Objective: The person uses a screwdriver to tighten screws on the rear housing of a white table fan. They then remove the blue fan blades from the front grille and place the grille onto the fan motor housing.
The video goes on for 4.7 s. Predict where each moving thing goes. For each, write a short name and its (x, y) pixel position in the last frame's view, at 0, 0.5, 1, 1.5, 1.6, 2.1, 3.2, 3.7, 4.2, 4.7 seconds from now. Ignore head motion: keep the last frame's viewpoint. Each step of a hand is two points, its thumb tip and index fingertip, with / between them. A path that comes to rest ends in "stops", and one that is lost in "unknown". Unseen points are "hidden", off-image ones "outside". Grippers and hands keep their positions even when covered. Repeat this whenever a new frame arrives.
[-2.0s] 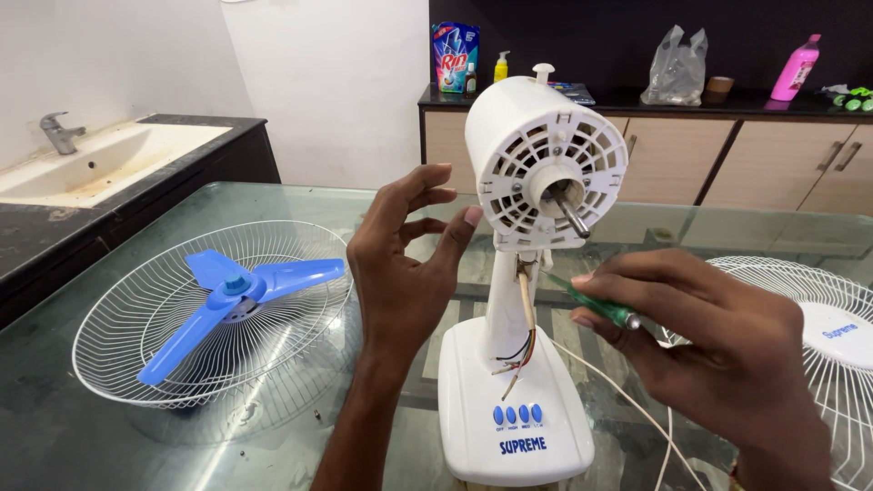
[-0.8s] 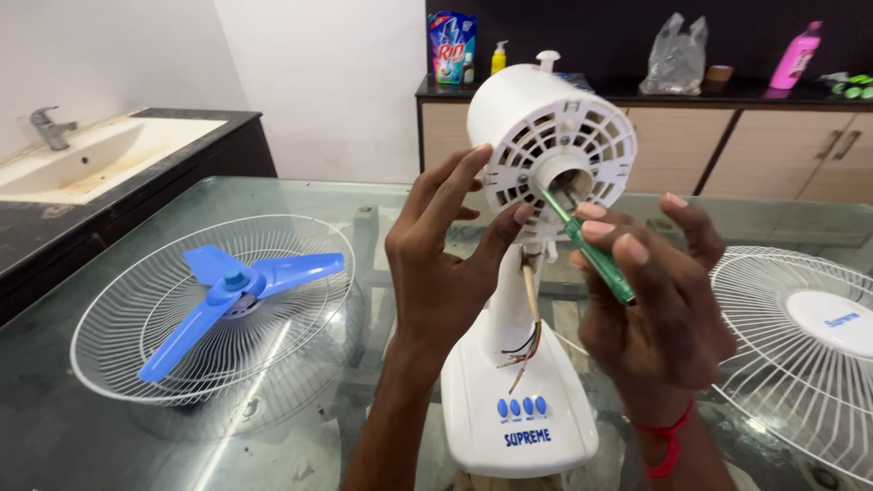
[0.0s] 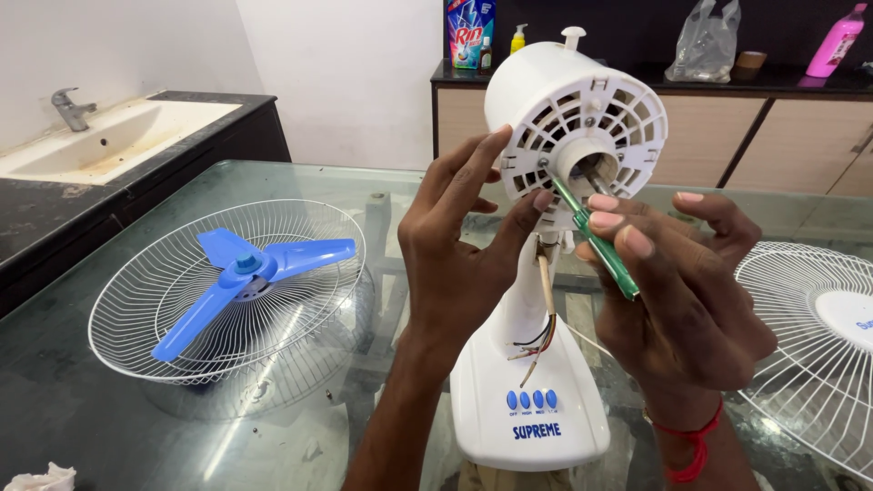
green-handled screwdriver: (597, 240) (597, 235) (597, 236) (595, 234) (600, 230) (614, 224) (600, 234) (587, 235) (582, 235) (590, 229)
left hand: (550, 201)/(507, 126) (553, 204)/(509, 127) (555, 206)/(510, 127) (555, 207)/(509, 128) (555, 207)/(509, 127) (554, 202)/(510, 124) (558, 207)/(512, 127) (552, 203)/(514, 125) (505, 203)/(512, 130) (502, 208)/(508, 133)
right hand: (585, 247)/(622, 230) (584, 255)/(623, 235) (584, 259)/(645, 264) (581, 267)/(653, 264) (587, 261)/(652, 259) (599, 249)/(671, 255) (578, 261)/(634, 276) (566, 267)/(621, 292) (561, 292)/(602, 296) (570, 284)/(621, 286)

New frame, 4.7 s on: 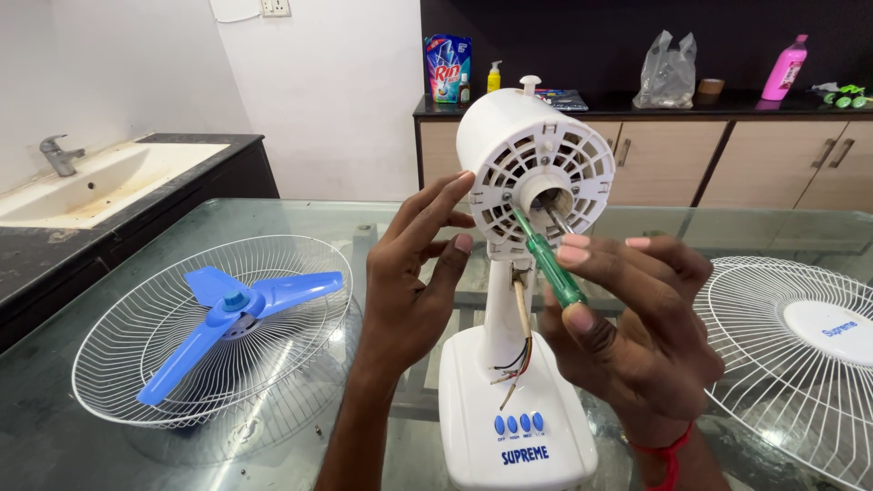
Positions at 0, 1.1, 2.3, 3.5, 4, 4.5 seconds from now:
left hand: (472, 242)/(471, 175) (468, 240)/(467, 174) (469, 241)/(470, 179) (477, 238)/(472, 179) (488, 233)/(466, 176) (494, 228)/(468, 193)
right hand: (535, 309)/(573, 310) (550, 300)/(582, 299) (547, 286)/(586, 293) (558, 280)/(600, 290) (542, 296)/(575, 293) (554, 288)/(590, 282)

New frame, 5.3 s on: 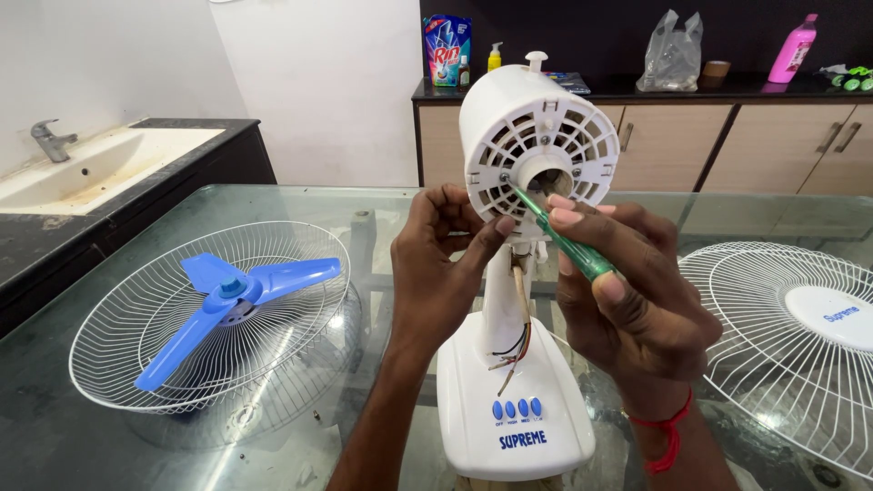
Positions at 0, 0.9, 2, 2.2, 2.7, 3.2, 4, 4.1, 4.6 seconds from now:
green-handled screwdriver: (561, 235) (569, 236) (575, 242) (564, 248) (567, 251) (571, 248) (585, 304) (568, 295) (442, 331)
left hand: (510, 221)/(478, 204) (513, 229)/(484, 211) (512, 227)/(482, 211) (508, 223)/(480, 213) (505, 224)/(482, 217) (507, 223)/(485, 215) (496, 237)/(473, 227) (485, 237)/(465, 230) (387, 285)/(370, 270)
right hand: (555, 266)/(603, 260) (564, 269)/(605, 272) (561, 269)/(602, 257) (554, 276)/(597, 276) (555, 269)/(588, 273) (560, 270)/(590, 273) (555, 316)/(569, 318) (537, 314)/(531, 309) (450, 353)/(423, 325)

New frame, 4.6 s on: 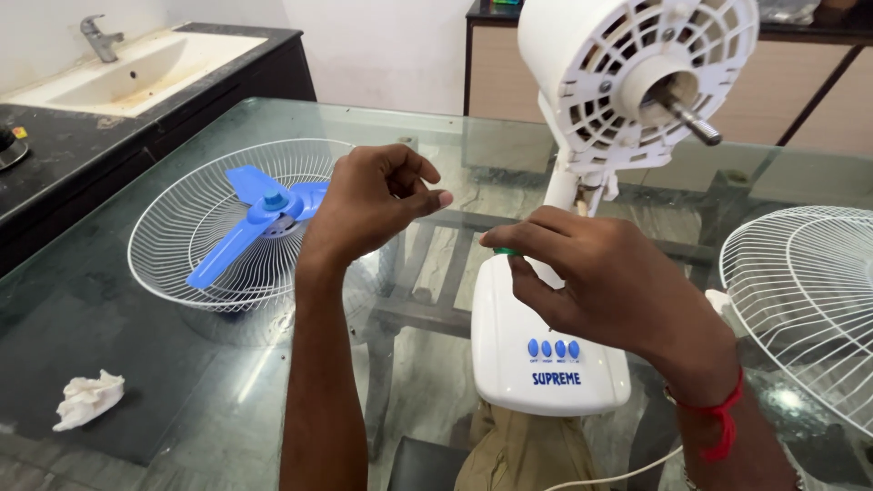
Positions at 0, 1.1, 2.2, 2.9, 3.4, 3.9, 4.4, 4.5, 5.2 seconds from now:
green-handled screwdriver: (507, 250) (455, 302) (575, 291) (709, 265) (759, 208) (719, 177) (718, 164) (720, 162) (804, 180)
small metal screw: hidden hidden hidden (632, 190) (674, 155) hidden hidden hidden (648, 128)
left hand: (446, 201)/(429, 184) (359, 323)/(349, 311) (490, 238)/(494, 215) (611, 198)/(603, 164) (625, 150)/(595, 81) (625, 148)/(599, 64) (627, 142)/(599, 67) (627, 143)/(600, 62) (634, 141)/(598, 66)
right hand: (513, 273)/(489, 240) (459, 315)/(447, 295) (500, 267)/(508, 247) (634, 219)/(643, 192) (673, 168)/(699, 151) (650, 136)/(676, 127) (651, 126)/(680, 127) (652, 124)/(678, 123) (734, 170)/(726, 140)

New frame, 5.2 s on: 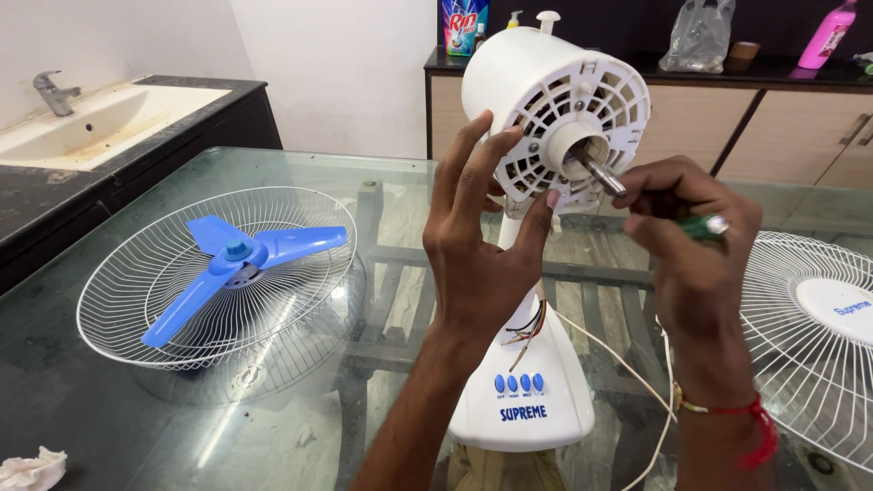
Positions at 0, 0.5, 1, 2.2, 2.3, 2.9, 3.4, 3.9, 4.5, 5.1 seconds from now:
green-handled screwdriver: (696, 226) (669, 178) (691, 228) (631, 256) (629, 258) (627, 258) (625, 256) (624, 253) (636, 242) (634, 244)
right hand: (641, 218)/(632, 193) (652, 195)/(669, 166) (660, 223)/(713, 223) (602, 249)/(643, 257) (601, 249)/(638, 259) (597, 248)/(633, 255) (597, 242)/(635, 250) (585, 241)/(645, 246) (594, 237)/(680, 243) (591, 237)/(692, 260)

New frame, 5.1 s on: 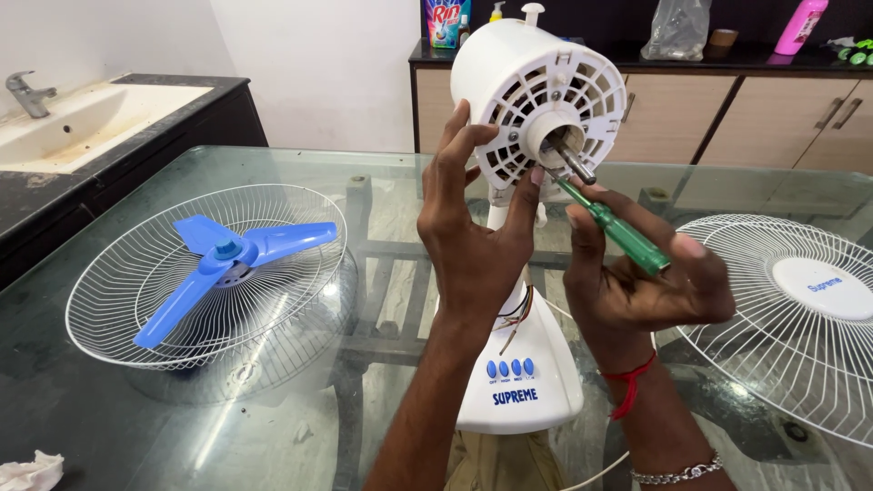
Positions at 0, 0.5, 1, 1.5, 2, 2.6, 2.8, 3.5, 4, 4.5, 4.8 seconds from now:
green-handled screwdriver: (611, 224) (598, 219) (592, 225) (607, 221) (601, 226) (595, 225) (600, 224) (593, 225) (602, 223) stops
right hand: (571, 219)/(665, 236) (586, 229)/(656, 225) (572, 240)/(625, 249) (582, 238)/(651, 241) (593, 251)/(638, 250) (576, 245)/(648, 255) (581, 241)/(635, 239) (577, 242)/(633, 248) (586, 242)/(645, 253) (593, 241)/(648, 262) (583, 245)/(651, 270)

